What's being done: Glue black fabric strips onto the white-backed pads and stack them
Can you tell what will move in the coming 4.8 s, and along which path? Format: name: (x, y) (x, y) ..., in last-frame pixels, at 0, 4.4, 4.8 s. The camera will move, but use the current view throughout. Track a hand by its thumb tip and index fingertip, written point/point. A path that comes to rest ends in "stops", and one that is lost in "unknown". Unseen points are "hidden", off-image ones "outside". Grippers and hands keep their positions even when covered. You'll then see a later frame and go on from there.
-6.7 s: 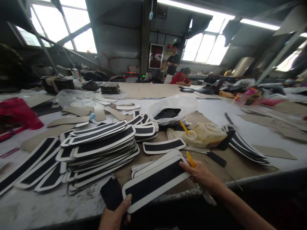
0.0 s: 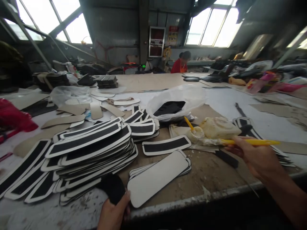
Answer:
yellow-handled glue brush: (240, 142) (195, 190) (169, 192)
bundle of black fabric strips: (113, 187) outside (100, 205)
black fabric strip: hidden (182, 206) (164, 215)
left hand: (129, 190)/(127, 196) (104, 223)/outside (122, 200)/(122, 208)
right hand: (227, 137)/(229, 139) (175, 193)/(178, 193) (150, 196)/(161, 203)

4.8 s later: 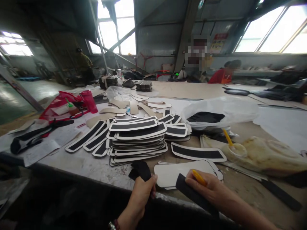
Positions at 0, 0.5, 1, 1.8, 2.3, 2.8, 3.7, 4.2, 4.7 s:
yellow-handled glue brush: (203, 182) (167, 175) (166, 171) (205, 183) (220, 185) (219, 185) (234, 192) (244, 197) (243, 191)
bundle of black fabric strips: (141, 172) (141, 168) (140, 169) (143, 168) (145, 167) (148, 164) stops
white-backed pad: (184, 173) (186, 187) (185, 180) (182, 182) (183, 182) (183, 183) (181, 182) (182, 183) (185, 183)
black fabric strip: (197, 197) (179, 194) (179, 191) (181, 186) (182, 183) (182, 184) (180, 183) (181, 184) (184, 183)
right hand: (185, 178)/(192, 188) (163, 178)/(166, 181) (162, 174)/(162, 176) (198, 186)/(200, 188) (208, 178)/(208, 179) (207, 178)/(208, 180) (215, 177)/(218, 183) (220, 180)/(224, 186) (219, 177)/(231, 189)

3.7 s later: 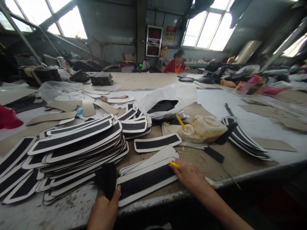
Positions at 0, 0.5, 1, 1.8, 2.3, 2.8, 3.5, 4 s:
yellow-handled glue brush: (187, 172) (194, 173) (192, 169) (182, 182) (152, 154) (179, 159) (149, 170) (176, 154)
bundle of black fabric strips: (106, 180) (106, 180) (104, 181) (61, 212) outside (23, 201) (103, 183) (102, 182)
white-backed pad: (146, 181) (147, 181) (149, 180) (144, 182) (116, 153) (74, 121) stops
black fabric strip: (146, 181) (147, 181) (150, 180) (146, 181) (117, 153) (74, 121) stops
left hand: (119, 185)/(118, 199) (119, 184)/(117, 200) (117, 186)/(116, 199) (78, 205)/(83, 218) (24, 189)/(19, 217) (64, 185)/(61, 194) (121, 189)/(120, 209) (122, 187)/(118, 209)
right hand: (173, 164)/(176, 168) (177, 164)/(180, 169) (175, 164)/(184, 171) (168, 167)/(174, 177) (140, 135)/(146, 155) (176, 139)/(166, 148) (143, 160)/(148, 167) (167, 149)/(171, 156)

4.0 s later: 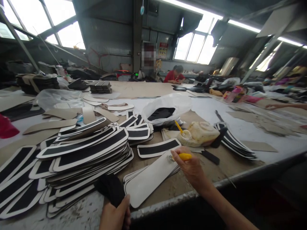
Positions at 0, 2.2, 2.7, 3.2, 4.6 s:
yellow-handled glue brush: (180, 157) (192, 130) (201, 132) hidden (158, 169)
right hand: (172, 152)/(175, 158) (188, 129)/(189, 131) (198, 129)/(196, 130) unknown

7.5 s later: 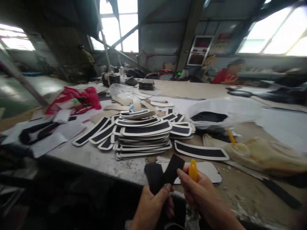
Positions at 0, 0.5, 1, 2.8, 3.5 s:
yellow-handled glue brush: (193, 192) (213, 179) (232, 167) hidden hidden
bundle of black fabric strips: (154, 178) (147, 177) (141, 177) hidden hidden
black fabric strip: (172, 172) (197, 177) (227, 182) hidden hidden

